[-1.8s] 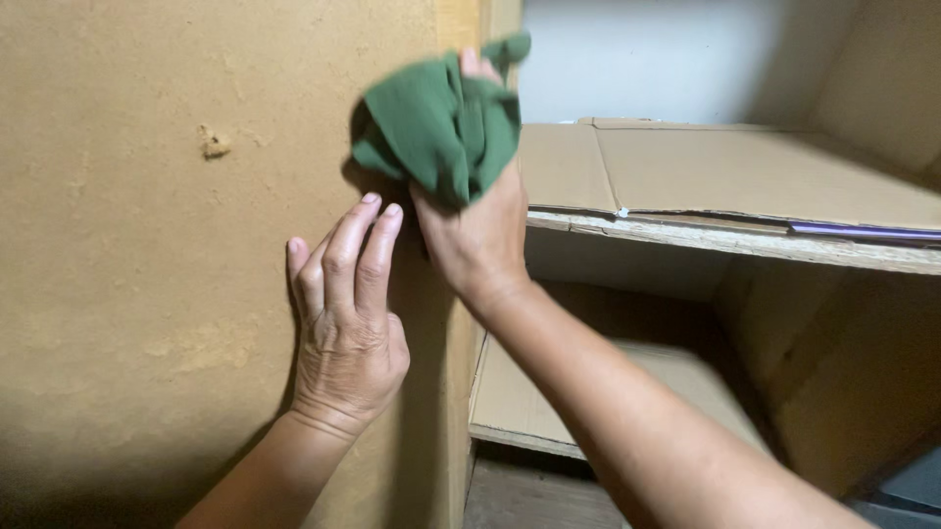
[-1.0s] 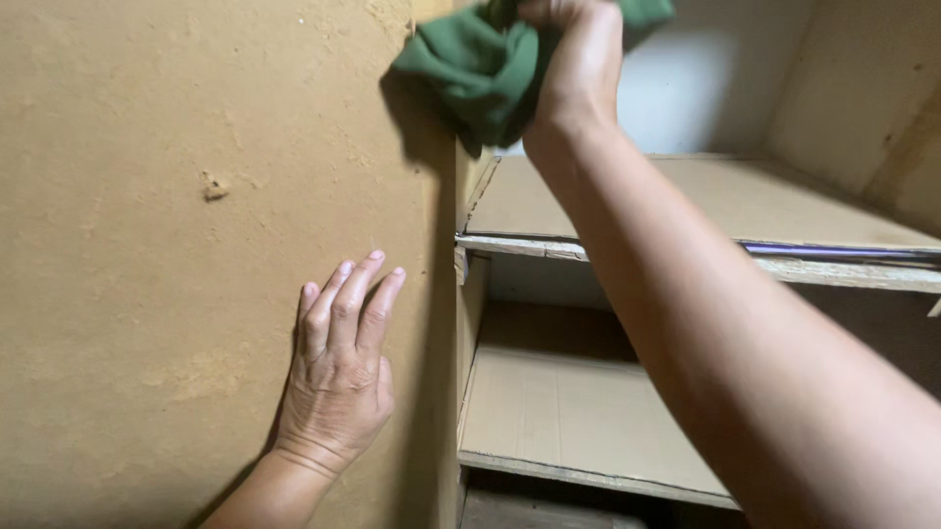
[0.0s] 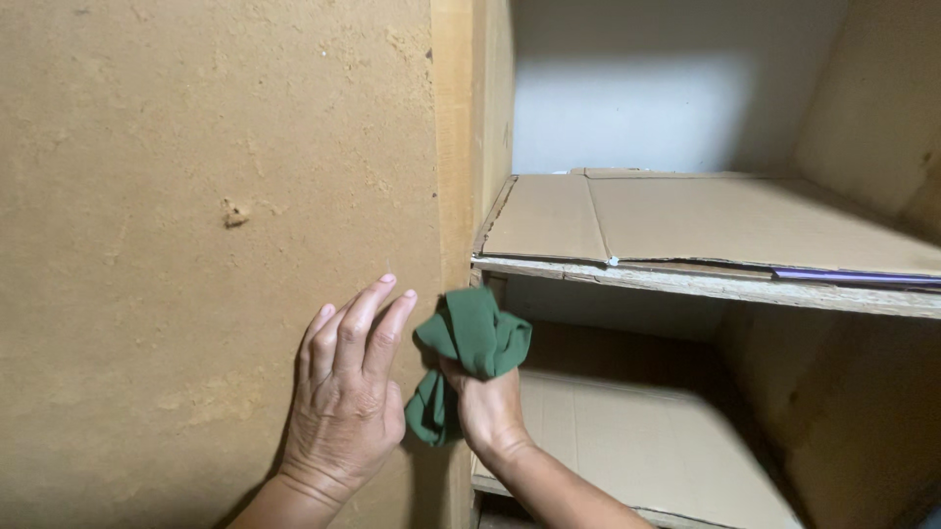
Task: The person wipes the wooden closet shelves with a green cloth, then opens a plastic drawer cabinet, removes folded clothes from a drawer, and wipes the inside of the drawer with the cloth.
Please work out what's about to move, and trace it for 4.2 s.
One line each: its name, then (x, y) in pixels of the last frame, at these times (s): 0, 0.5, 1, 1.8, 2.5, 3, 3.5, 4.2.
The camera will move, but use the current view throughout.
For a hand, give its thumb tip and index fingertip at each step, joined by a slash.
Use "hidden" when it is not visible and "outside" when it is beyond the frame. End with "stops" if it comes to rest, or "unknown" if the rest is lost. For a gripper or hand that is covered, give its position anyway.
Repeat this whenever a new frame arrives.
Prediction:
green cloth: (468, 345) (514, 162) (451, 140) (507, 262) outside (449, 432) (475, 341) (478, 241)
left hand: (379, 377)/(405, 292) (367, 364)/(387, 278) (364, 374)/(386, 280) (404, 419)/(424, 351) (390, 437)/(419, 380) (391, 433)/(421, 375) (401, 427)/(425, 387) (419, 373)/(435, 295)
right hand: (446, 353)/(448, 325) (542, 107)/(528, 117) outside (495, 238)/(497, 222) (498, 489)/(508, 483) (463, 393)/(474, 377) (489, 334)/(491, 315) (493, 264)/(488, 237)

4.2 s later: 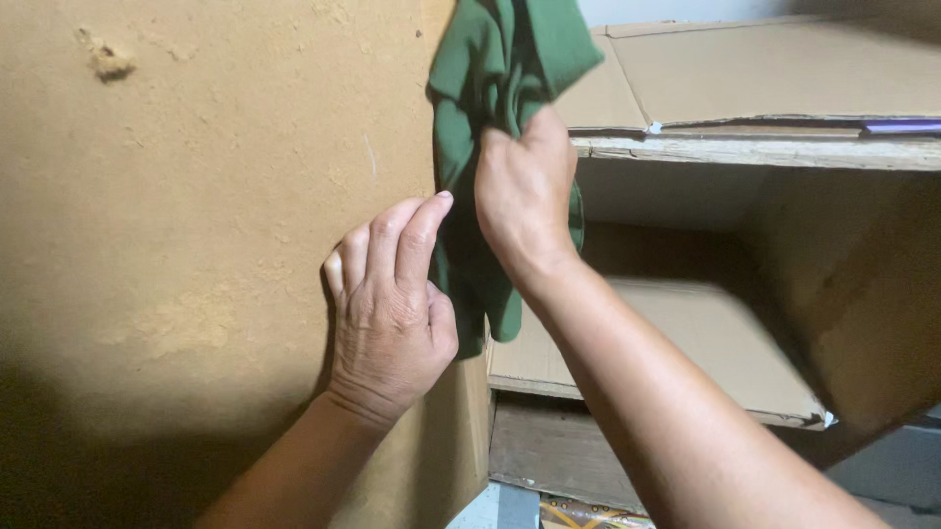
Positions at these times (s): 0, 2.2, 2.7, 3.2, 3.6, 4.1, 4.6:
green cloth: (485, 125) outside (512, 102) (496, 224) (498, 188) (495, 339) (493, 402)
left hand: (426, 293)/(438, 195) (445, 202)/(439, 112) (446, 191)/(457, 84) (435, 224)/(446, 118) (437, 226)/(452, 125) (436, 289)/(469, 208) (438, 303)/(472, 258)
right hand: (506, 154)/(498, 119) outside outside (490, 203)/(486, 163) (501, 157)/(486, 133) (502, 332)/(483, 314) (495, 413)/(486, 392)

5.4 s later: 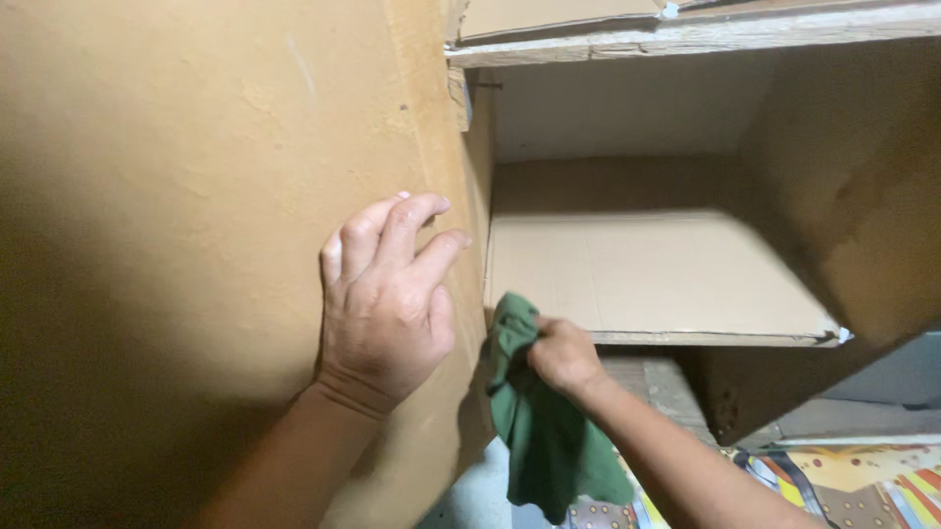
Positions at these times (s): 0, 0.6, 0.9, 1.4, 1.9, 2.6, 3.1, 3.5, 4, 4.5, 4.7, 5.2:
green cloth: (541, 419) (541, 404) (639, 331) outside outside outside outside (875, 256) outside (879, 331) outside outside
left hand: (433, 288)/(464, 242) (541, 321)/(538, 224) (675, 289)/(677, 188) outside unknown
right hand: (541, 350)/(527, 322) (547, 332)/(534, 320) (705, 231)/(693, 220) outside outside outside outside outside outside outside outside outside

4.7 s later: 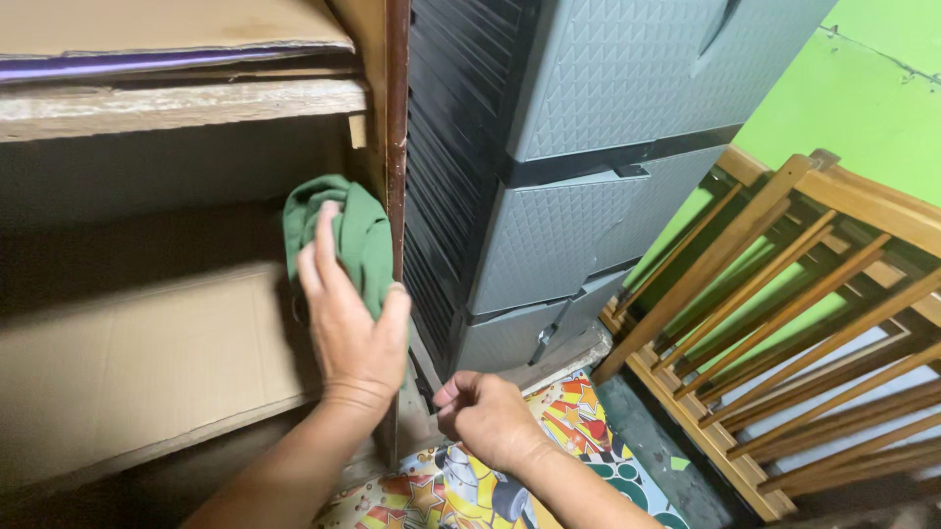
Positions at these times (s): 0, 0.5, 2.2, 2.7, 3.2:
green cloth: (346, 242) (417, 396) hidden (413, 292) (400, 63)
left hand: (387, 297)/(319, 245) (427, 409)/(420, 378) (325, 304)/(343, 274) (299, 300)/(325, 293) (287, 245)/(335, 261)
right hand: (452, 423)/(447, 413) (422, 358)/(430, 347) unknown

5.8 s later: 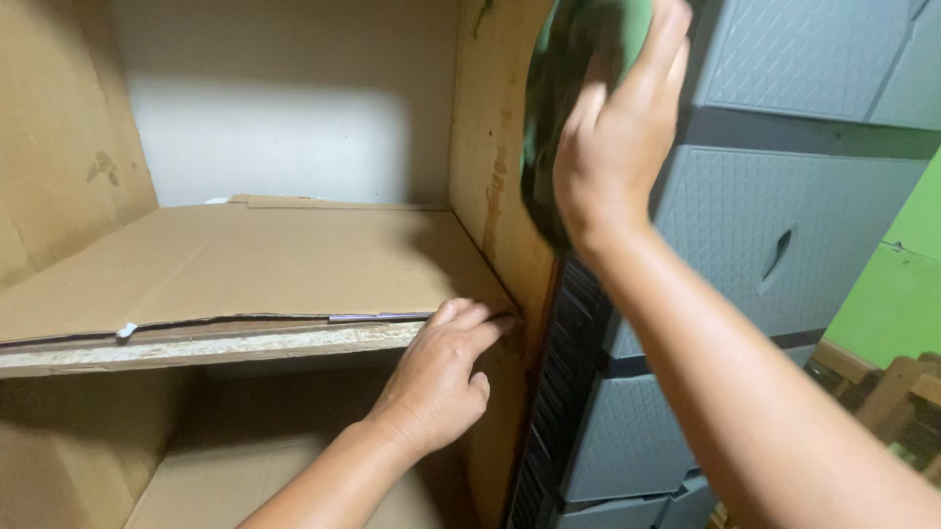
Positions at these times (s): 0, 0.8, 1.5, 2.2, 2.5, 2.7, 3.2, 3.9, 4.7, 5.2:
green cloth: hidden (550, 451) (517, 474) (511, 456) outside (630, 508) (745, 334) (805, 388) (782, 406) (769, 416)
gray plastic cabinet door: (718, 242) (718, 242) (718, 242) (718, 242) (718, 242) (718, 242) (718, 242) (775, 269) (665, 285) (591, 283)
left hand: (473, 375)/(497, 324) (458, 357)/(492, 308) (404, 433)/(428, 427) (435, 435)/(458, 430) (460, 420)/(469, 408) (538, 403)/(541, 397) (657, 347)/(663, 331) (699, 381)/(695, 365) (810, 430)/(807, 386) (631, 387)/(621, 323)

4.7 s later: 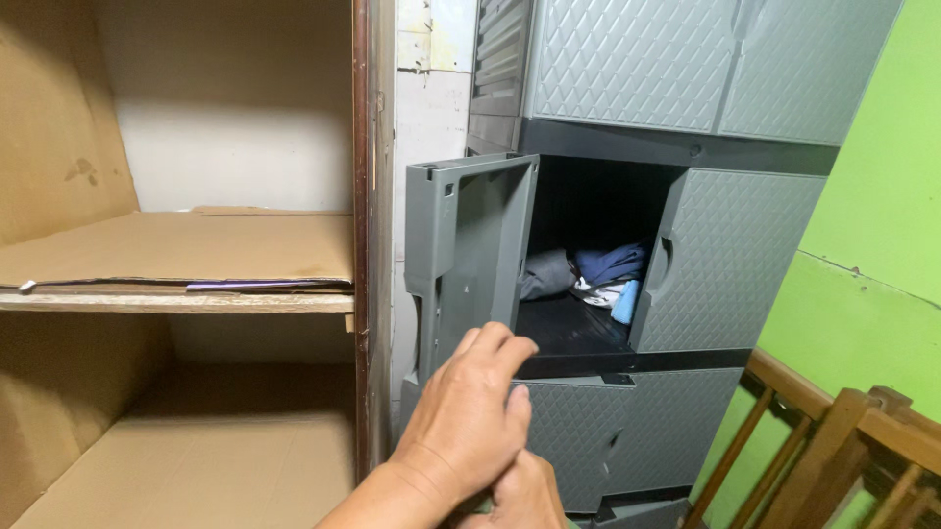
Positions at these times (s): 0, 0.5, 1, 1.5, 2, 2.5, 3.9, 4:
green cloth: (628, 405) (620, 415) (665, 378) (696, 418) (840, 455) (861, 442) (569, 341) (581, 342)
gray plastic cabinet door: (468, 272) (428, 276) (416, 285) (397, 286) (380, 290) (366, 289) stops
gray plastic cabinet door: (728, 262) (728, 262) (739, 256) (759, 266) (881, 289) (890, 286) (825, 254) (825, 254)
left hand: (519, 390)/(527, 352) (461, 368)/(464, 312) (470, 358)/(477, 306) (476, 357)/(477, 309) (490, 357)/(482, 313) (501, 352)/(487, 311) (552, 303)/(518, 270) (564, 305)/(548, 277)
right hand: (466, 485)/(470, 423) (625, 378)/(614, 353) (636, 337)/(629, 317) (659, 353)/(666, 351) (821, 389)/(830, 399) (860, 389)/(898, 363) (641, 291)/(642, 279) (619, 312)/(610, 306)

